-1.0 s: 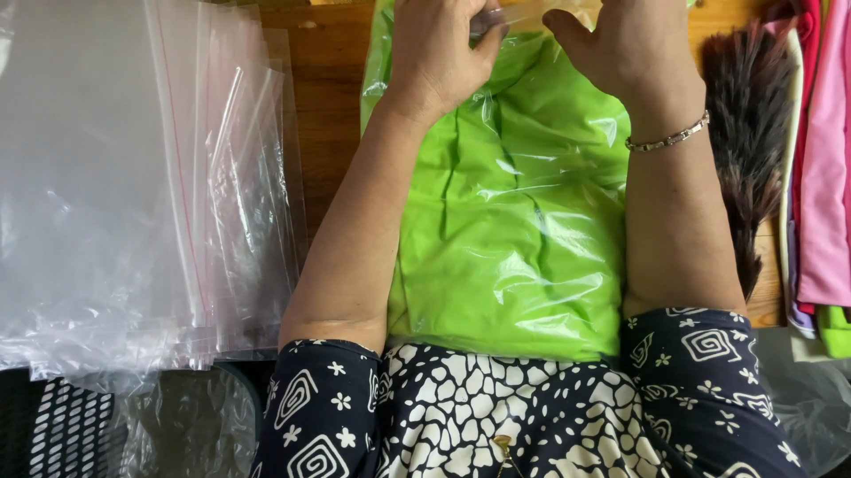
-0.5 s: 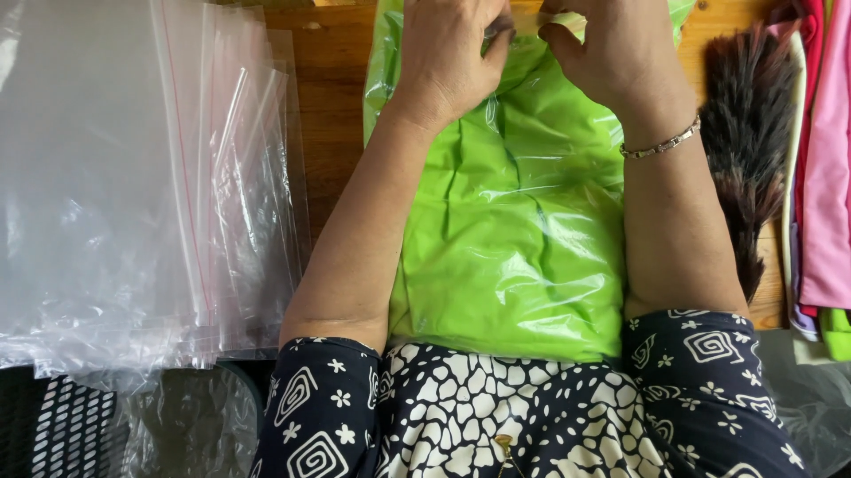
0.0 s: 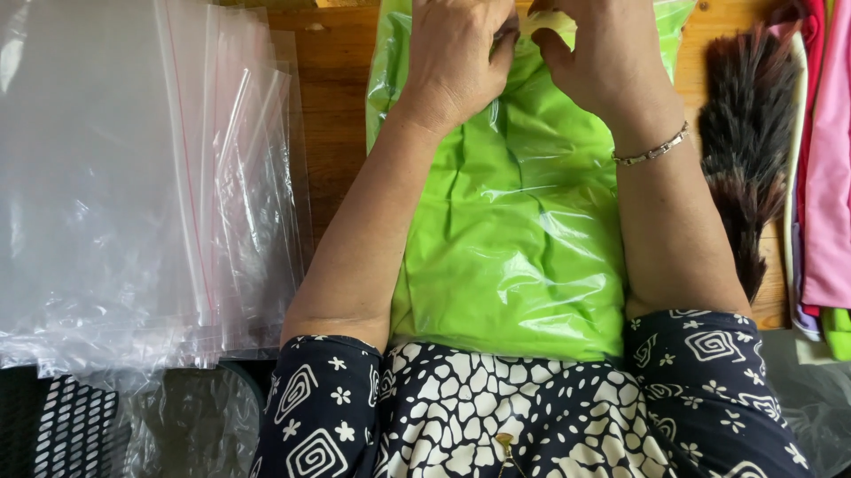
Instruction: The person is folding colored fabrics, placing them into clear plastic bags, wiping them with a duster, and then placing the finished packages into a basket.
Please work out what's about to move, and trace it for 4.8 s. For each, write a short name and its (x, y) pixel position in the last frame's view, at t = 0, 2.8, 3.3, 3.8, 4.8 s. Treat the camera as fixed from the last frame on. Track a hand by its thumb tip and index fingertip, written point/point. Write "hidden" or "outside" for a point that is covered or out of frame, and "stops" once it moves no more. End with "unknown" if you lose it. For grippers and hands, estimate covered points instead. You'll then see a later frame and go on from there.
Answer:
left hand: (501, 34)/(501, 36) (512, 15)/(504, 27) (496, 23)/(488, 22) (604, 65)/(608, 47) (597, 37)/(549, 53)

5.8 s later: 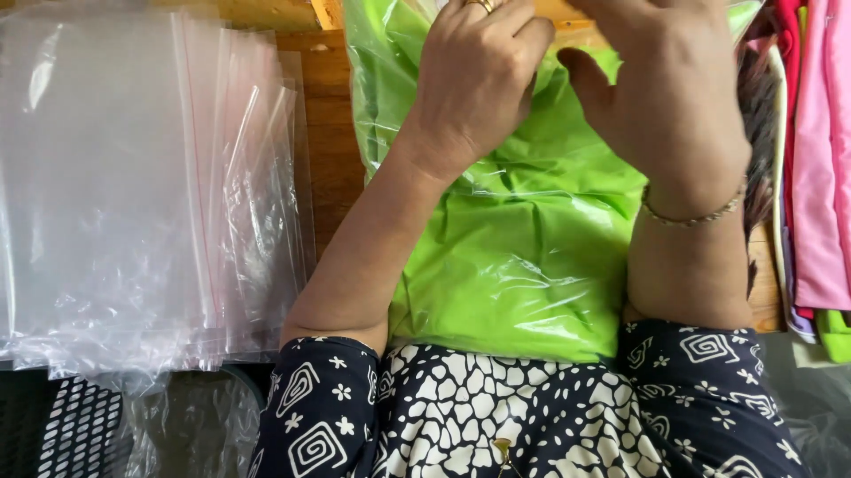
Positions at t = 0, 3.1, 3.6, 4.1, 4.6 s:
left hand: (517, 36)/(533, 44) (478, 22)/(460, 24) unknown
right hand: (571, 58)/outside (571, 26)/(570, 14) (579, 19)/(580, 15) (552, 37)/(541, 50) (564, 38)/(566, 40)

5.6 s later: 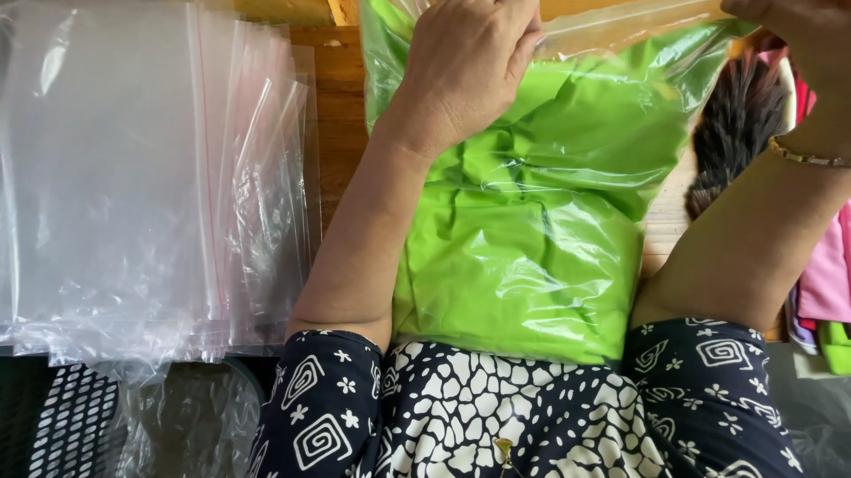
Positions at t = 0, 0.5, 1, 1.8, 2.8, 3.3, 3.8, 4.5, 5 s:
clear plastic bag with green fabric: (525, 186) (525, 186) (523, 188) (520, 186) (520, 188) (519, 188) (517, 187) (516, 186) (504, 182)
left hand: (535, 32)/(524, 39) (530, 34)/(519, 45) (546, 34)/(562, 44) (520, 43)/(527, 58) (481, 44)/(500, 59) (459, 28)/(494, 21) (462, 37)/(480, 47) (478, 27)/(481, 45) unknown

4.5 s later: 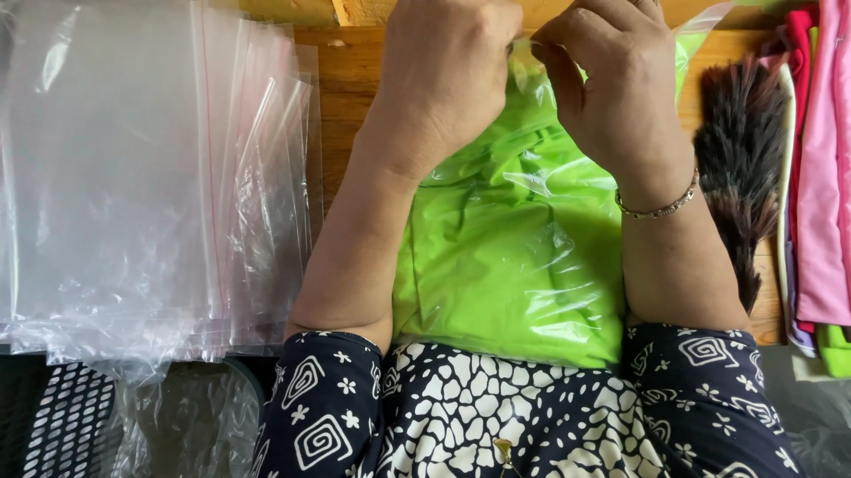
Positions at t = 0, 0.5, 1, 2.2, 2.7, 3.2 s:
right hand: (545, 34)/(545, 48) (566, 17)/(573, 37) (561, 65)/(581, 20) (581, 16)/(590, 36) (592, 21)/(616, 32) (576, 62)/(602, 31)

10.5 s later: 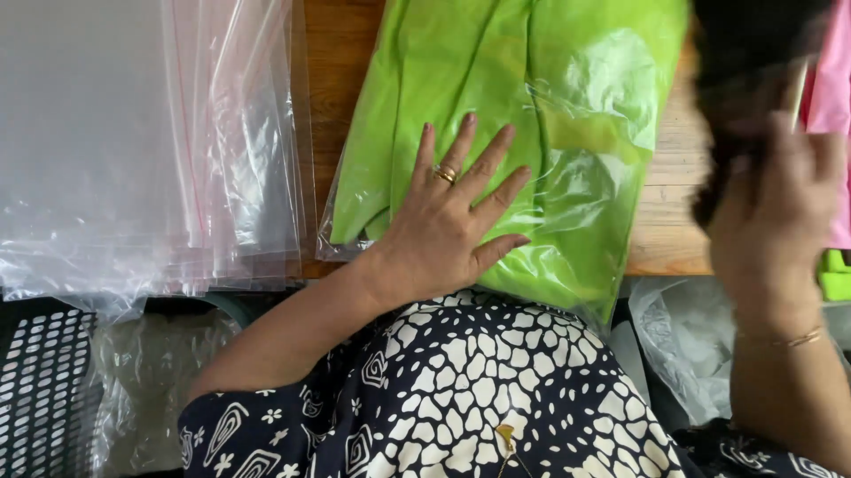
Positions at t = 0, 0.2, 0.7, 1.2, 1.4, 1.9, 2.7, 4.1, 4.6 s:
clear plastic bag with green fabric: (512, 139) (517, 134) (521, 126) (519, 126) (520, 136) (524, 123) (522, 125) (569, 109) (583, 116)
dark feather duster: (751, 86) (463, 196) (448, 173) (406, 134) (447, 99) (473, 175) (695, 92) (640, 11) (785, 94)
left hand: (527, 245)/(530, 165) (532, 256)/(529, 181) (539, 265)/(541, 186) (535, 263)/(531, 204) (539, 268)/(531, 191) (509, 232)/(469, 135) (493, 233)/(461, 154) (572, 306)/(594, 246) (506, 176)/(487, 101)
right hand: (748, 167)/(774, 107) (582, 224)/(558, 193) (596, 183)/(578, 180) (548, 149)/(535, 158) (552, 122)/(544, 123) (554, 228)/(564, 233) (675, 170)/(696, 148) (678, 62)/(703, 41) (766, 151)/(785, 169)

